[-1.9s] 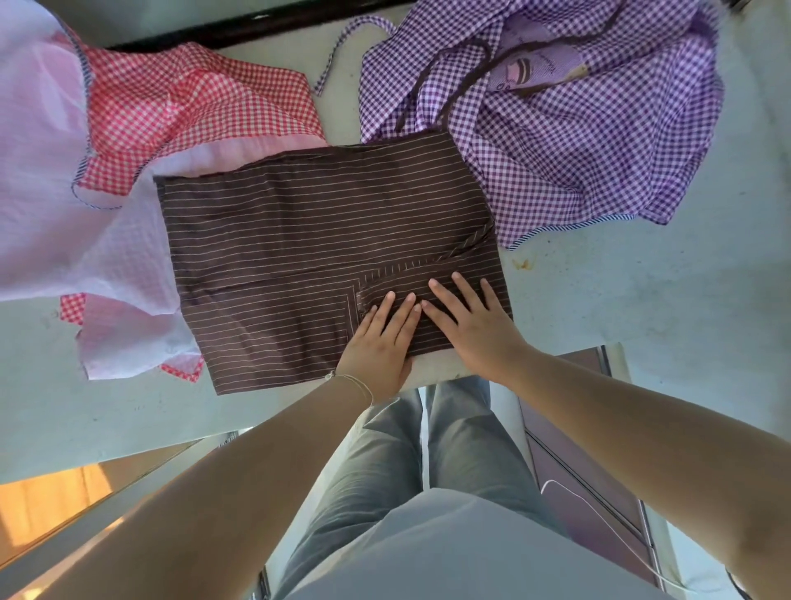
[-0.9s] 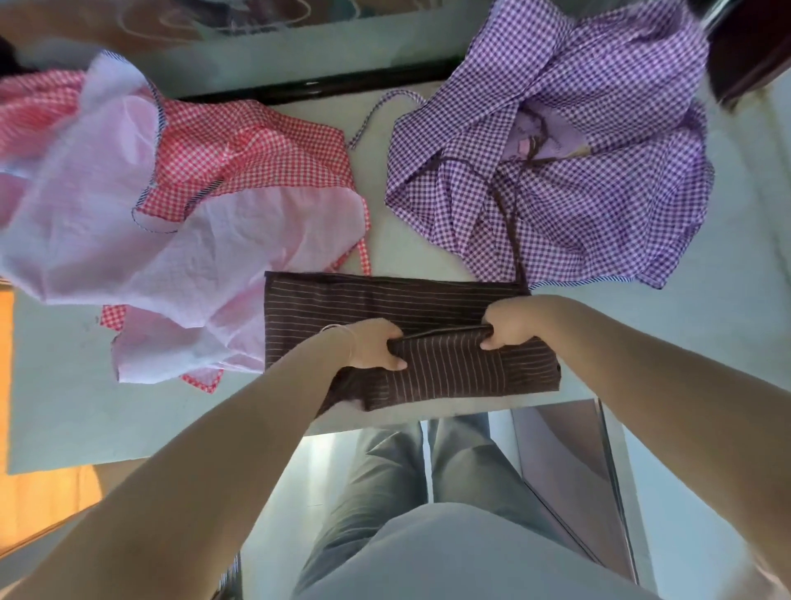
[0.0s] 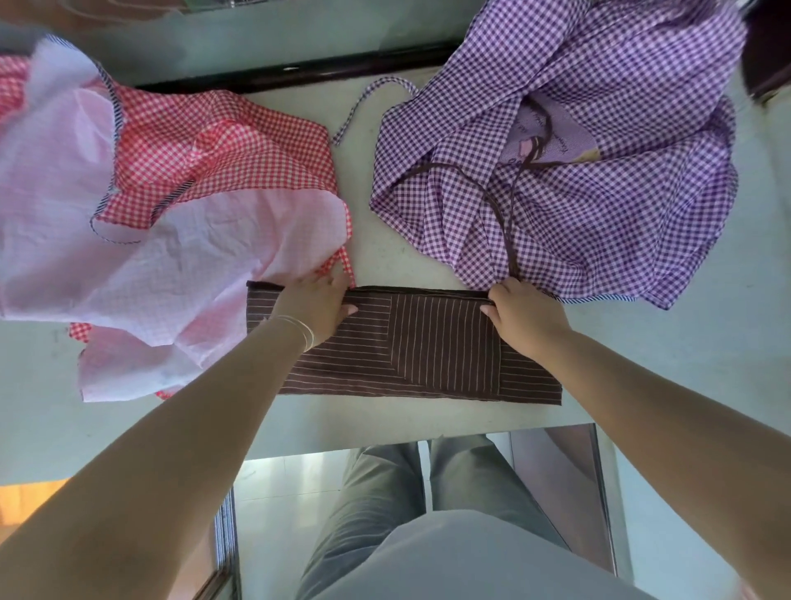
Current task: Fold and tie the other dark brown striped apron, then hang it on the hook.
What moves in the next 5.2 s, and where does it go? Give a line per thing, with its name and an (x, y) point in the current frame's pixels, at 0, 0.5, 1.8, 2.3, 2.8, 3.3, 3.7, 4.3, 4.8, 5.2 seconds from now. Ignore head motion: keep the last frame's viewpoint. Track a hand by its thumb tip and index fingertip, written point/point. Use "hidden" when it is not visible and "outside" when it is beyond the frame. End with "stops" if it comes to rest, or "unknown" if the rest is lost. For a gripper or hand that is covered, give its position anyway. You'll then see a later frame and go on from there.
dark brown striped apron: (405, 346) (421, 368) (453, 351) (482, 357) (501, 343) (502, 345) (499, 344) (504, 341) (503, 342) (514, 330)
left hand: (351, 299)/(340, 277) (393, 340)/(376, 322) (350, 356)/(346, 364) (477, 308)/(483, 318) (482, 352)/(475, 310) (490, 364)/(493, 324) (482, 343)/(494, 318) (435, 355)/(471, 343) (436, 359)/(475, 335) (474, 323)/(464, 323)
right hand: (482, 305)/(495, 298) (494, 295)/(504, 293) (377, 383)/(396, 330) (490, 326)/(499, 359) (563, 316)/(546, 326) (564, 315)/(570, 321) (562, 314)/(578, 308) (511, 374)/(503, 357) (536, 411)/(531, 366) (547, 364)/(543, 362)

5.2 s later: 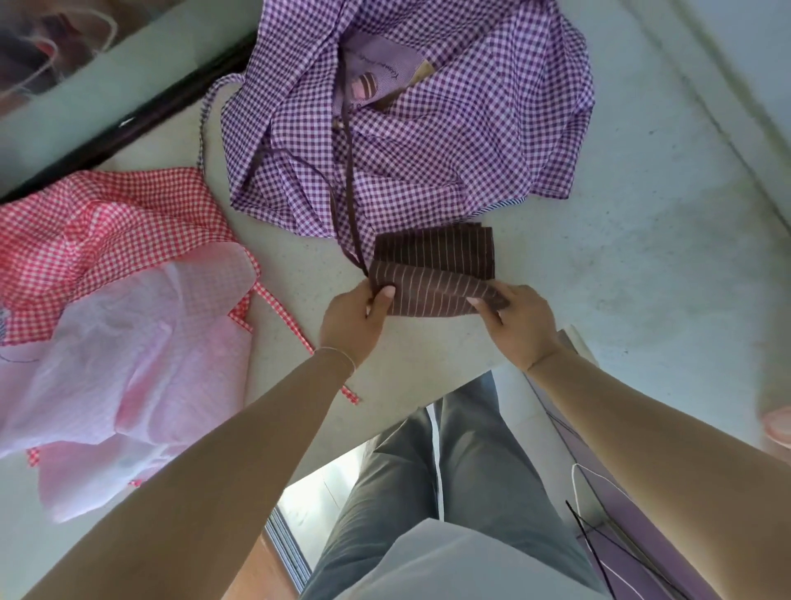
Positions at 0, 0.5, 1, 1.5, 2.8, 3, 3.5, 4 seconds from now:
dark brown striped apron: (434, 275) (426, 282) (430, 285) (407, 279) (403, 281) (407, 278) (375, 270) (237, 245)
left hand: (390, 285)/(388, 290) (377, 270)/(369, 285) (440, 296)/(419, 257) (383, 346)/(400, 306) (386, 270)/(364, 286) (387, 264)/(361, 286) (359, 253)/(356, 251) (225, 274)/(209, 221)
right hand: (473, 293)/(479, 293) (461, 257)/(476, 277) (476, 261)/(482, 243) (470, 312)/(434, 291) (399, 252)/(423, 251) (405, 246)/(436, 227) (369, 227)/(381, 228) (188, 136)/(204, 161)

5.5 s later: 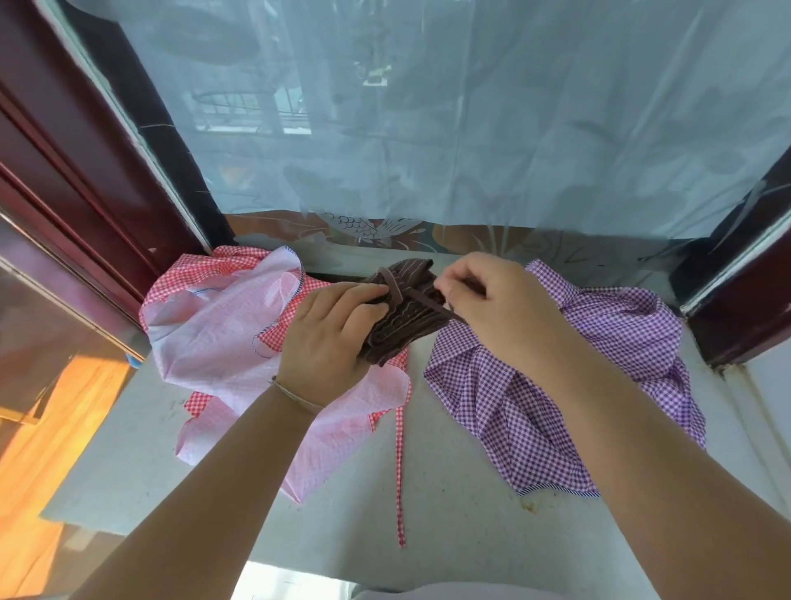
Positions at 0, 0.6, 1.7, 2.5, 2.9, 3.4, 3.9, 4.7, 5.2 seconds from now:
dark brown striped apron: (402, 309) (412, 299) (421, 310) (418, 357) (409, 409) (407, 378) (422, 357) (425, 354) (413, 349)
left hand: (383, 321)/(377, 304) (386, 279)/(405, 284) (402, 267)/(419, 273) (403, 301)/(417, 315) (412, 330)/(414, 356) (417, 308)/(404, 331) (403, 293)/(410, 305) (415, 288)/(412, 307) (402, 294)/(399, 309)
right hand: (445, 274)/(438, 281) (437, 318)/(425, 310) (443, 289)/(411, 325) (435, 270)/(434, 290) (427, 290)/(418, 295) (419, 284)/(418, 304) (412, 304)/(401, 305) (414, 306)/(428, 292) (413, 299)/(418, 298)

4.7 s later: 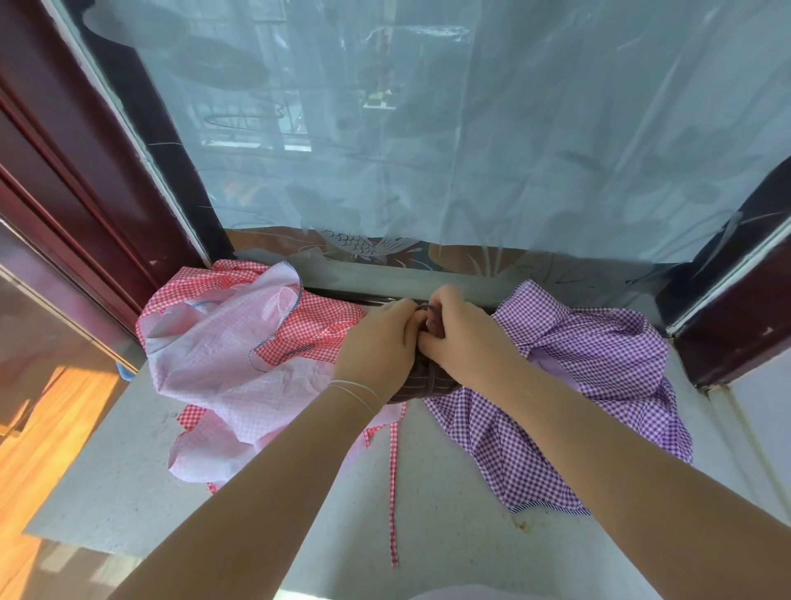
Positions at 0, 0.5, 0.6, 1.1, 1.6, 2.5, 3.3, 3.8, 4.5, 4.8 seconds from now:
dark brown striped apron: (423, 371) (411, 366) (410, 365) (403, 347) (400, 318) (401, 388) (419, 374) (434, 397) (439, 351) (455, 343)
left hand: (414, 307)/(411, 325) (402, 313)/(399, 327) (400, 316)/(396, 328) (383, 303)/(386, 317) (369, 289)/(390, 291) (395, 308)/(409, 324) (405, 336)/(417, 338) (423, 356)/(439, 355) (420, 302)/(419, 306) (426, 295)/(423, 298)
right hand: (414, 325)/(427, 311) (412, 318)/(417, 317) (412, 330)/(412, 335) (414, 306)/(410, 324) (445, 306)/(426, 319) (447, 310)/(437, 331) (443, 331)/(451, 364) (437, 331)/(417, 329) (457, 315)/(456, 321) (488, 325)/(483, 329)

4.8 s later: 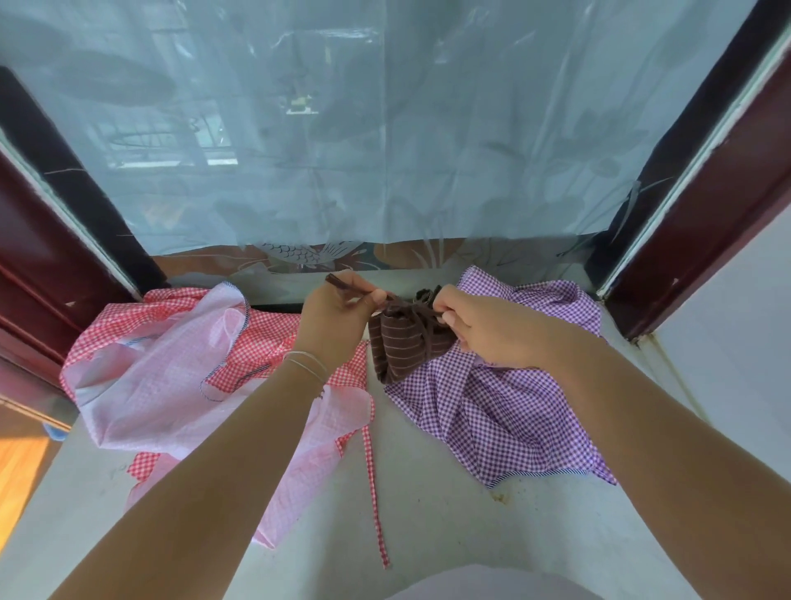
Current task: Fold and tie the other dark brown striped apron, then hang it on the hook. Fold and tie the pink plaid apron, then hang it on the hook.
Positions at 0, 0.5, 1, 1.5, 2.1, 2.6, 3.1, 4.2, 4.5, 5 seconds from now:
dark brown striped apron: (410, 336) (506, 292) outside outside hidden hidden hidden hidden hidden hidden
pink plaid apron: (204, 396) (204, 396) (204, 396) (204, 396) (204, 396) (204, 396) (204, 396) (204, 396) (204, 396) (220, 387)
left hand: (376, 294)/(374, 297) (471, 248)/(488, 261) outside outside unknown
right hand: (439, 313)/(435, 318) (526, 293)/(527, 283) outside outside unknown

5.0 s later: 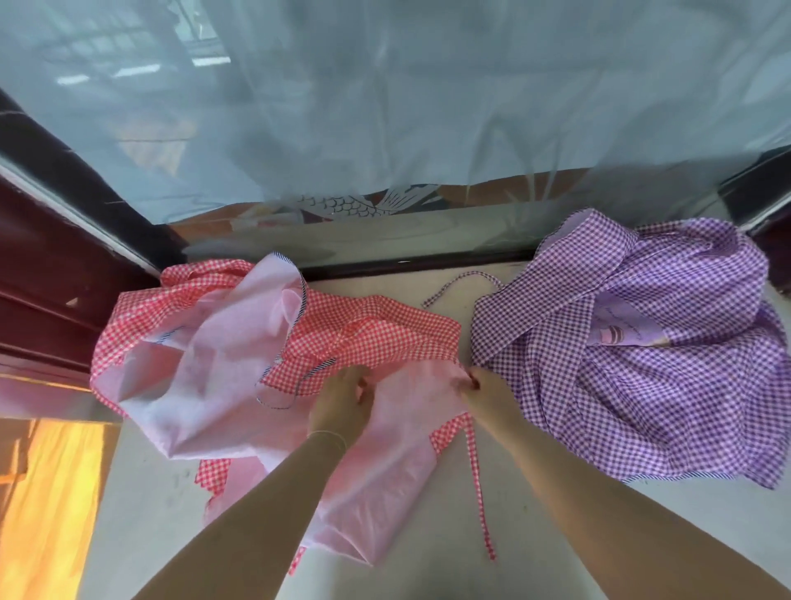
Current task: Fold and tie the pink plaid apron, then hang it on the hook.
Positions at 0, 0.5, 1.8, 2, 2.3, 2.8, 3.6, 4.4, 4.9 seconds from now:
pink plaid apron: (278, 396) (372, 419) outside (706, 574) (652, 541) outside outside outside outside
left hand: (365, 385)/(367, 367) (362, 376)/(339, 356) (556, 312)/(534, 325) (481, 293)/(450, 303) (401, 294)/(412, 250) (521, 309)/(487, 330) (443, 311)/(439, 297) (487, 290)/(471, 291) (694, 335)/(680, 357)
right hand: (457, 380)/(460, 393) (628, 352)/(613, 359) outside outside outside (724, 288)/(692, 301) (651, 344)/(625, 358) (720, 304)/(687, 301) (758, 258)/(671, 284)

